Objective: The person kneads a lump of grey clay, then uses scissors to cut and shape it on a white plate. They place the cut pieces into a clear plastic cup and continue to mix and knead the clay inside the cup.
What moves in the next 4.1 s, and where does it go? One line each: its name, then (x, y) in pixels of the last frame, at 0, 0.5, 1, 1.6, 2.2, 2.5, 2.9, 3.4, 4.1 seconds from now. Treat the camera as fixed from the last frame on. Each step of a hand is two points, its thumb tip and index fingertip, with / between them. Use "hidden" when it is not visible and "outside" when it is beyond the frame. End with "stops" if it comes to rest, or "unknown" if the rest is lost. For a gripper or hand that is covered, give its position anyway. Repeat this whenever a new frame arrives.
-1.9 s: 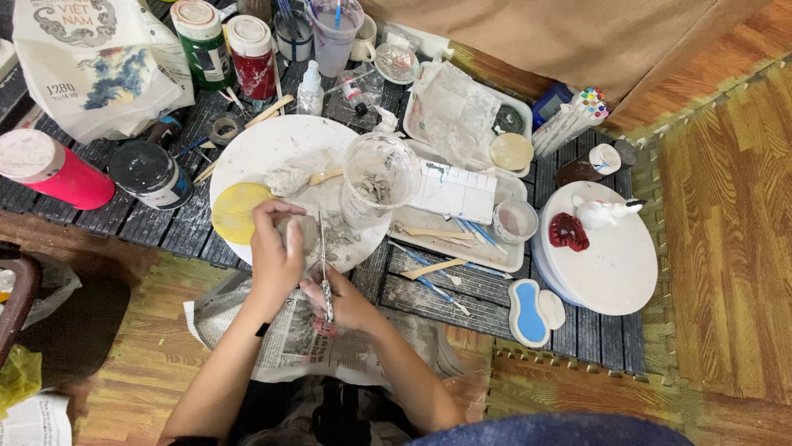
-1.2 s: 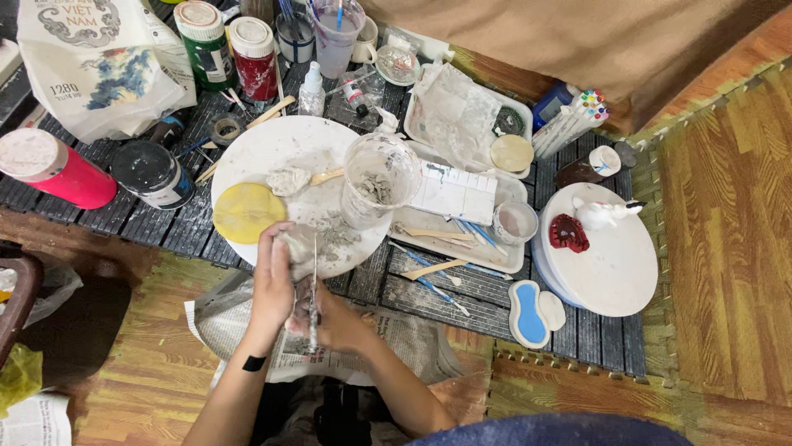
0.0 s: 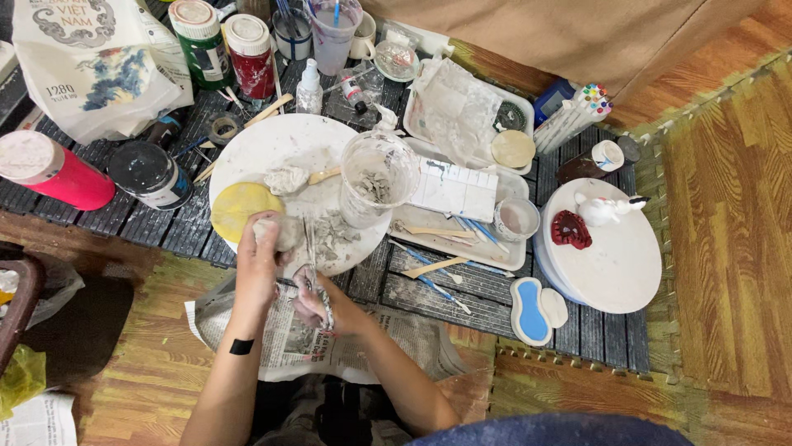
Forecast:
lump of grey clay: (282, 232) (292, 244) (292, 240) (294, 228) (291, 232) (297, 232) (296, 227) (307, 220) (301, 232)
left hand: (273, 225)/(279, 215) (283, 234)/(292, 226) (281, 229)/(291, 221) (303, 232)/(285, 212) (282, 223)/(290, 219) (292, 217)/(288, 218) (301, 226)/(285, 209) (323, 233)/(297, 207) (291, 214)/(295, 217)
right hand: (301, 293)/(286, 280) (288, 318)/(297, 271) (283, 315)/(298, 272) (297, 296)/(291, 279) (289, 310)/(302, 267) (290, 311)/(304, 259) (300, 299)/(295, 284) (302, 296)/(311, 297) (294, 305)/(303, 260)

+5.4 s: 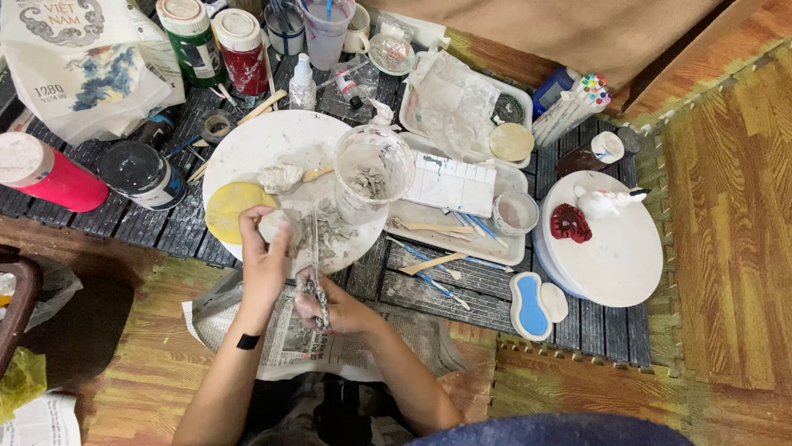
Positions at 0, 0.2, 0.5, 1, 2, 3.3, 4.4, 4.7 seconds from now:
lump of grey clay: (280, 229) (277, 238) (291, 244) (298, 241) (280, 241) (285, 239) (296, 232) (295, 231)
metal scissors: (316, 275) (326, 274) (317, 292) (322, 286) (311, 283) (315, 282) (319, 277) (321, 271)
left hand: (283, 229)/(271, 214) (276, 233)/(272, 221) (276, 230)/(291, 210) (291, 244)/(298, 231) (282, 238)/(275, 217) (286, 230)/(287, 216) (303, 245)/(294, 210) (310, 246)/(284, 208)
right hand: (295, 297)/(294, 286) (311, 298)/(299, 286) (298, 318)/(302, 271) (300, 314)/(304, 266) (290, 299)/(298, 298) (294, 294)/(298, 271) (301, 293)/(304, 271) (300, 283)/(296, 277)

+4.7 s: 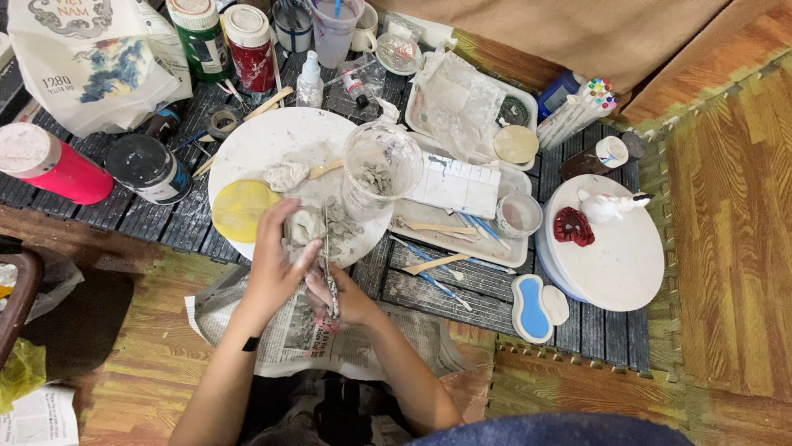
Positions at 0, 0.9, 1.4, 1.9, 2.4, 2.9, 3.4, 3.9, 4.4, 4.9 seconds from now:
metal scissors: (328, 268) (320, 276) (330, 277) (340, 279) (338, 279) (330, 277) (330, 273) (329, 276) (338, 275) (341, 261)
left hand: (319, 243)/(295, 203) (307, 243)/(289, 206) (318, 246)/(293, 212) (314, 246)/(298, 211) (313, 245)/(308, 213) (307, 243)/(299, 210) (305, 239)/(290, 206) (314, 241)/(297, 211) (326, 248)/(307, 219) (326, 238)/(308, 206)
right hand: (307, 280)/(302, 273) (297, 290)/(301, 273) (308, 294)/(313, 285) (324, 302)/(321, 291) (319, 308)/(319, 289) (321, 303)/(315, 276) (311, 292)/(316, 289) (312, 306)/(313, 290) (317, 296)/(320, 271) (322, 279)/(332, 284)

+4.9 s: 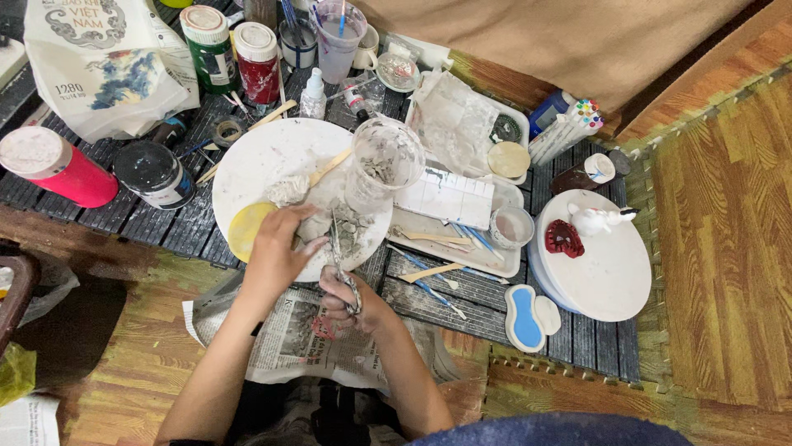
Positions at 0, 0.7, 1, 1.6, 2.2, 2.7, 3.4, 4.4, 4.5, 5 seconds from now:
lump of grey clay: (314, 227) (305, 235) (300, 242) (304, 247) (310, 241) (295, 235) (311, 245) (304, 235) (303, 237) (308, 244)
metal scissors: (340, 265) (332, 285) (325, 289) (329, 287) (336, 282) (333, 284) (333, 291) (336, 285) (333, 286) (330, 291)
left hand: (328, 241)/(312, 210) (282, 229)/(299, 218) (296, 239)/(300, 220) (299, 228)/(304, 228) (304, 230)/(311, 220) (309, 243)/(298, 216) (328, 266)/(318, 220) (310, 240)/(300, 211) (305, 242)/(299, 216) (311, 243)/(306, 224)
right hand: (322, 282)/(332, 288) (332, 302)/(305, 297) (305, 317)/(304, 289) (312, 304)/(318, 303) (318, 297)/(319, 300) (338, 291)/(311, 299) (313, 317)/(318, 281) (345, 292)/(313, 298) (331, 307)/(310, 299) (313, 310)/(312, 285)

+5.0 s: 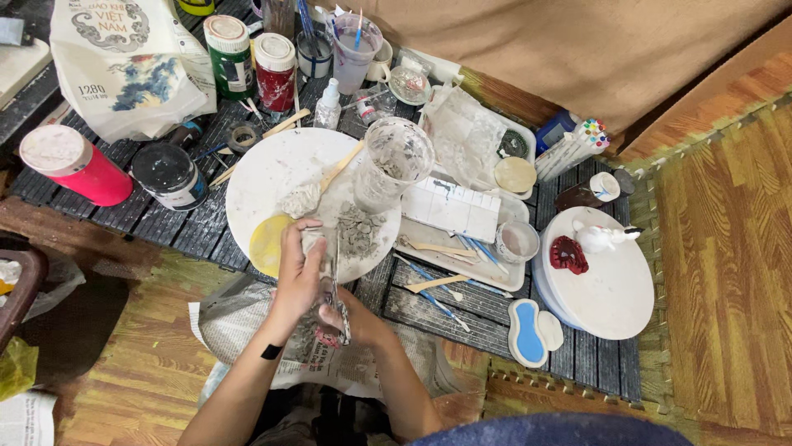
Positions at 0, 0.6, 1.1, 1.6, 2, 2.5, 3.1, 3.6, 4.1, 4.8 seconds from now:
lump of grey clay: (318, 244) (317, 235) (311, 237) (316, 237) (311, 251) (312, 236) (329, 251) (330, 243) (332, 238) (334, 229)
metal scissors: (337, 292) (336, 286) (341, 292) (337, 293) (356, 286) (354, 288) (350, 300) (346, 296) (345, 287) (352, 291)
left hand: (321, 244)/(317, 225) (303, 220)/(320, 217) (287, 226)/(328, 235) (317, 241)/(312, 213) (293, 229)/(333, 242) (302, 243)/(311, 216) (324, 259)/(337, 227) (340, 260)/(335, 220) (344, 248)/(342, 214) (331, 252)/(361, 222)
right hand: (319, 310)/(318, 286) (315, 306)/(312, 293) (326, 307)/(319, 280) (319, 309)/(313, 284) (338, 305)/(341, 271) (335, 311)/(326, 287) (331, 325)/(327, 291) (325, 311)/(327, 274) (329, 294)/(320, 297) (342, 283)/(334, 303)

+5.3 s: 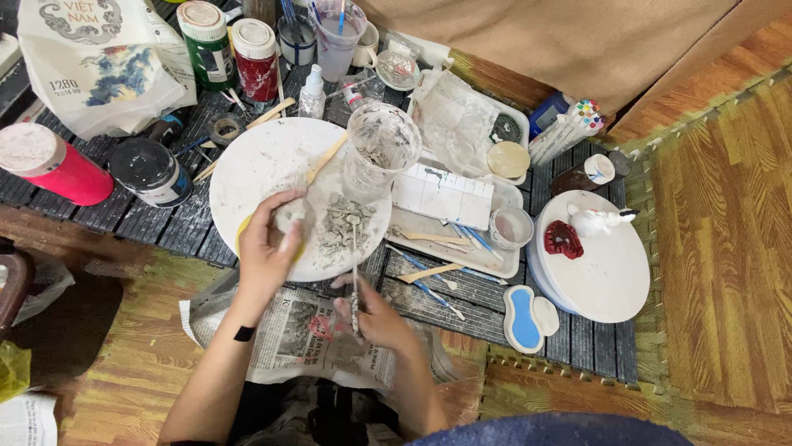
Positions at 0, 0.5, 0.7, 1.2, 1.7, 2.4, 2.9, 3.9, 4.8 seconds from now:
lump of grey clay: (291, 214) (273, 202) (253, 185) (256, 175) (245, 160) stops
metal scissors: (355, 280) (447, 263) (452, 267) (465, 261) (462, 255) (461, 267) stops
clay-smeared clear plastic cup: (379, 147) (379, 147) (379, 147) (379, 147) (379, 147) (352, 170) (264, 308) (309, 294) (305, 289)
pile of grey clay scraps: (344, 222) (344, 222) (344, 222) (344, 222) (344, 222) (344, 222) (344, 222) (281, 231) hidden
left hand: (300, 225)/(292, 195) (285, 210)/(273, 180) (270, 195)/(254, 165) (264, 185)/(253, 159) (375, 205)/(334, 134) (376, 199)/(340, 134) (286, 357)/(263, 270) (330, 315)/(305, 276) (329, 312)/(306, 278)
right hand: (336, 305)/(334, 288) (440, 294)/(456, 263) (450, 297)/(464, 263) (461, 288)/(477, 255) (470, 290)/(478, 259) (459, 289)/(477, 263) (320, 264)/(351, 204) (308, 227)/(304, 217) (296, 253)/(287, 265)

